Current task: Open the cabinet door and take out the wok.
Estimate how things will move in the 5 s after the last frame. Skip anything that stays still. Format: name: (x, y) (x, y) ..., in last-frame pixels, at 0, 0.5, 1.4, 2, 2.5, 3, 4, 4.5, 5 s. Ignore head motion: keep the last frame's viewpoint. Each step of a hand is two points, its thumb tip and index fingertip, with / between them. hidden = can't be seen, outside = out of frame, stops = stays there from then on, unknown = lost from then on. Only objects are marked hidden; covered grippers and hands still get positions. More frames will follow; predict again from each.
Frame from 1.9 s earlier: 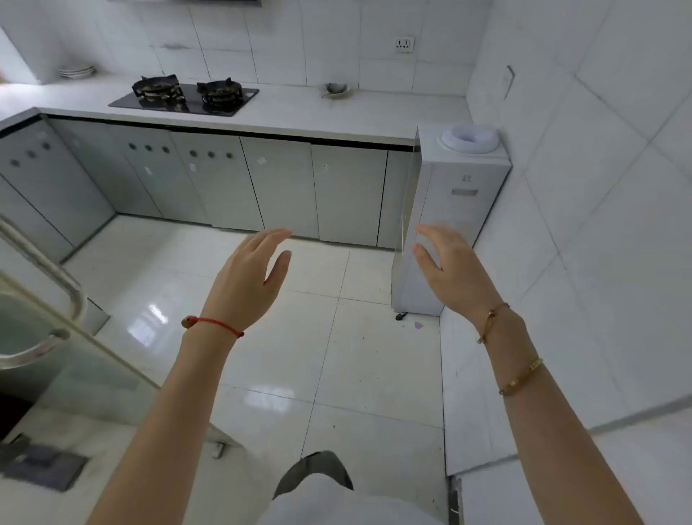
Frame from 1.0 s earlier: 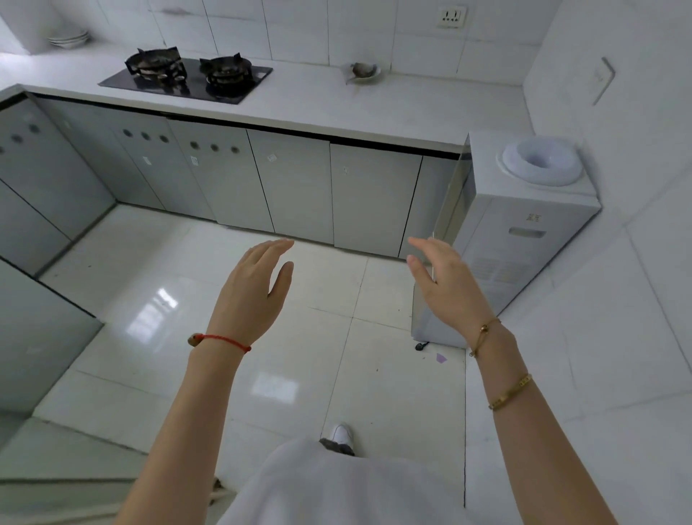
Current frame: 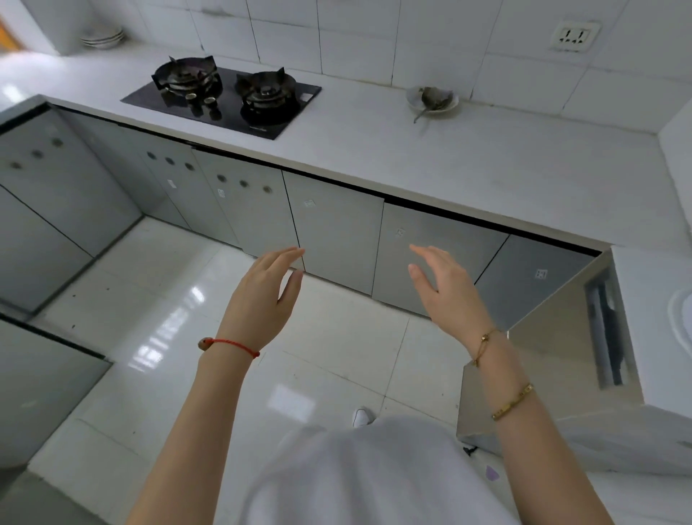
grey cabinet door with black trim: (427, 240) (427, 240) (427, 240) (427, 240) (427, 240) (427, 240) (428, 245) (418, 250) (391, 268)
left hand: (296, 273)/(300, 252) (302, 173)/(305, 164) (317, 121)/(329, 118) (322, 145)/(334, 142) (342, 196)/(351, 193) (355, 235)/(362, 228) (372, 233)/(378, 220) (374, 236)/(380, 227) (376, 261)/(371, 257)
right hand: (412, 266)/(413, 247) (381, 178)/(383, 169) (361, 148)/(372, 146) (364, 165)/(375, 165) (374, 209)/(382, 208) (382, 230)/(386, 228) (385, 198)/(380, 200) (384, 201)/(379, 207) (383, 229)/(378, 241)

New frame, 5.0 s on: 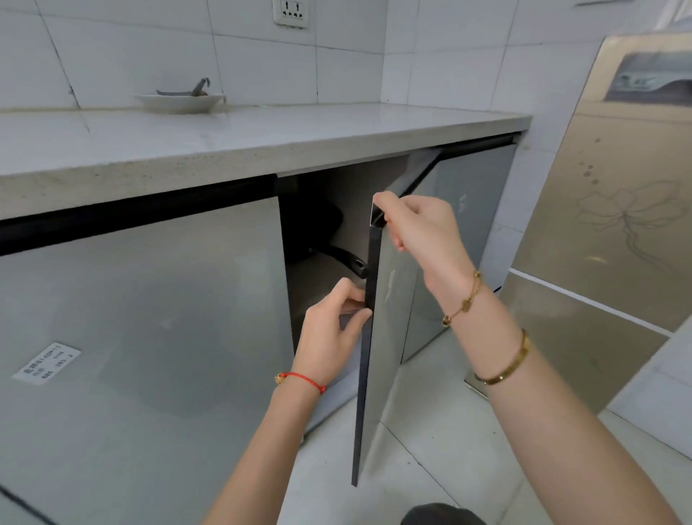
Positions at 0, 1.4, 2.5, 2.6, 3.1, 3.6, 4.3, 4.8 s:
grey cabinet door with black trim: (391, 303) (490, 286) (490, 284) (489, 286) (510, 274) stops
black wok with long handle: (308, 225) (308, 225) (308, 225) (308, 225) (308, 225) (308, 225) (284, 225) (286, 225)
left hand: (367, 312)/(362, 307) (628, 328)/(617, 272) (600, 320)/(597, 277) (585, 319)/(582, 279) (461, 319)/(457, 276) (366, 293)/(351, 272) (328, 249)/(331, 256) (333, 248)/(343, 249)
right hand: (378, 196)/(392, 228) (680, 211)/(682, 199) (681, 220)/outside (674, 221)/outside (530, 272)/(531, 255) (408, 258)/(408, 249) (332, 250)/(335, 255) (330, 260)/(336, 262)

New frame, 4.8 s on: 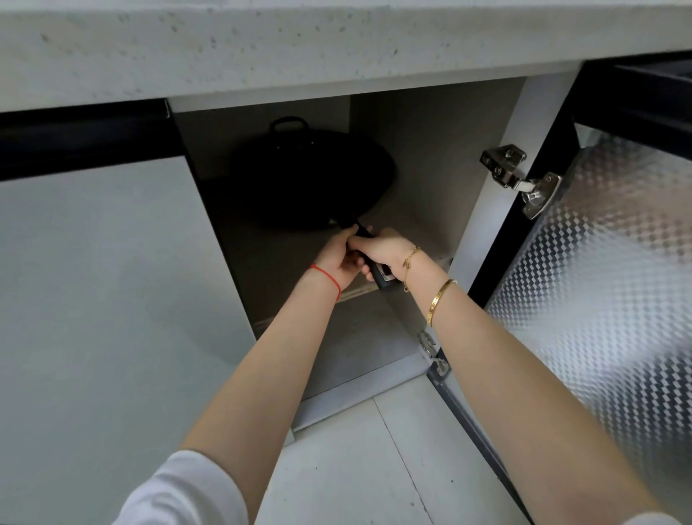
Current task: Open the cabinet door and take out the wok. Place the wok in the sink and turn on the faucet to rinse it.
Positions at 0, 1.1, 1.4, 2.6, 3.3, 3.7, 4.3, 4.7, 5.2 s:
black wok with long handle: (308, 179) (349, 197) (370, 212) outside hidden hidden hidden hidden hidden
left hand: (358, 231)/(372, 234) (410, 308)/(431, 323) (446, 350)/(477, 363) unknown
right hand: (350, 247)/(358, 254) (397, 334)/(408, 293) (436, 389)/(437, 339) unknown

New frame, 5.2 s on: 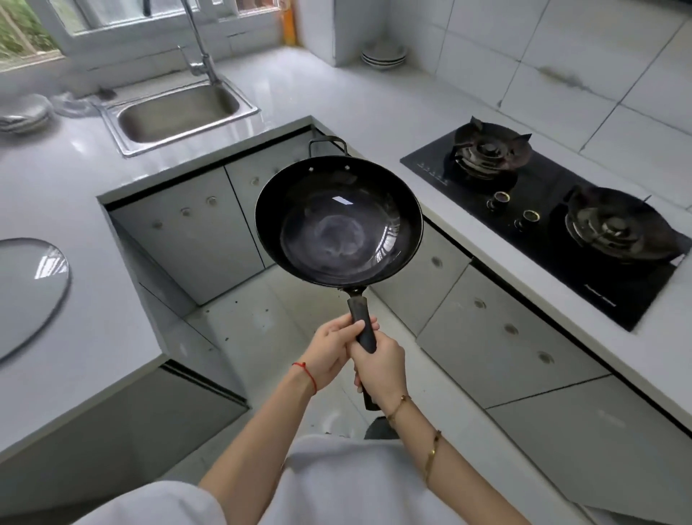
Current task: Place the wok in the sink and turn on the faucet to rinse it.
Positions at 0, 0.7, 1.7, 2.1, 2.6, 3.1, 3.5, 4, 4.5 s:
black wok with long handle: (339, 222) (302, 127) (280, 51) (276, 47) (276, 51) stops
left hand: (362, 323)/(373, 318) (327, 186)/(335, 187) (302, 86)/(308, 87) (300, 76)/(305, 79) (305, 78)/(310, 82) (307, 78)/(312, 82) (308, 81)/(310, 85) (284, 86)/(279, 86) (250, 65)/(243, 61)
right hand: (352, 334)/(353, 351) (321, 192)/(321, 202) (297, 90)/(298, 99) (295, 80)/(296, 86) (303, 81)/(304, 83) (305, 84)/(307, 87) (306, 86)/(309, 92) (318, 75)/(322, 87) (314, 50)/(315, 47)

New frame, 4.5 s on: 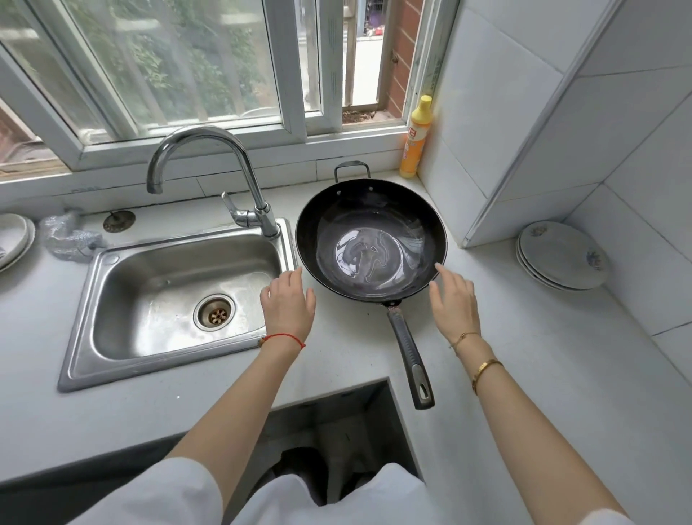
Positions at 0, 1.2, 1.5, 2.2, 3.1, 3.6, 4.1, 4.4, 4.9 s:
black wok with long handle: (371, 240) (371, 240) (370, 240) (370, 243) (356, 251) (299, 300) (204, 328) (164, 310) (166, 283)
left hand: (306, 288)/(298, 269) (302, 233)/(287, 219) (306, 237)/(290, 224) (299, 244)/(296, 251) (273, 261)/(277, 265) (199, 317)/(206, 314) (84, 354)/(98, 350) (48, 336)/(62, 332) (71, 295)/(83, 294)
right hand: (435, 283)/(439, 266) (433, 212)/(438, 203) (434, 213)/(438, 204) (441, 218)/(438, 219) (433, 230)/(428, 230) (388, 264)/(380, 267) (304, 286)/(296, 290) (260, 271)/(254, 274) (253, 257)/(250, 260)

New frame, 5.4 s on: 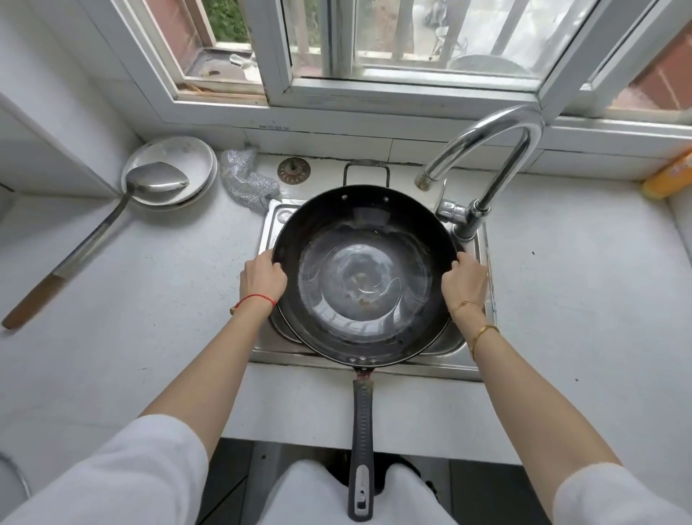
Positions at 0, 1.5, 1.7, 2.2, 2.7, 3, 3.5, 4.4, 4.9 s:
left hand: (272, 266)/(276, 267) (361, 407)/(344, 387) (374, 409)/(356, 400) (381, 402)/(377, 415) (380, 401)/(374, 414) (381, 400)/(374, 413) (380, 401)/(375, 414) (380, 401)/(375, 413) (363, 396)/(372, 408)
right hand: (462, 272)/(455, 278) (429, 321)/(428, 303) (431, 312)/(429, 292) (453, 230)/(454, 211) (442, 210)/(448, 186) (442, 210)/(447, 186) (436, 209)/(440, 186) (445, 246)/(440, 232) (411, 364)/(409, 377)

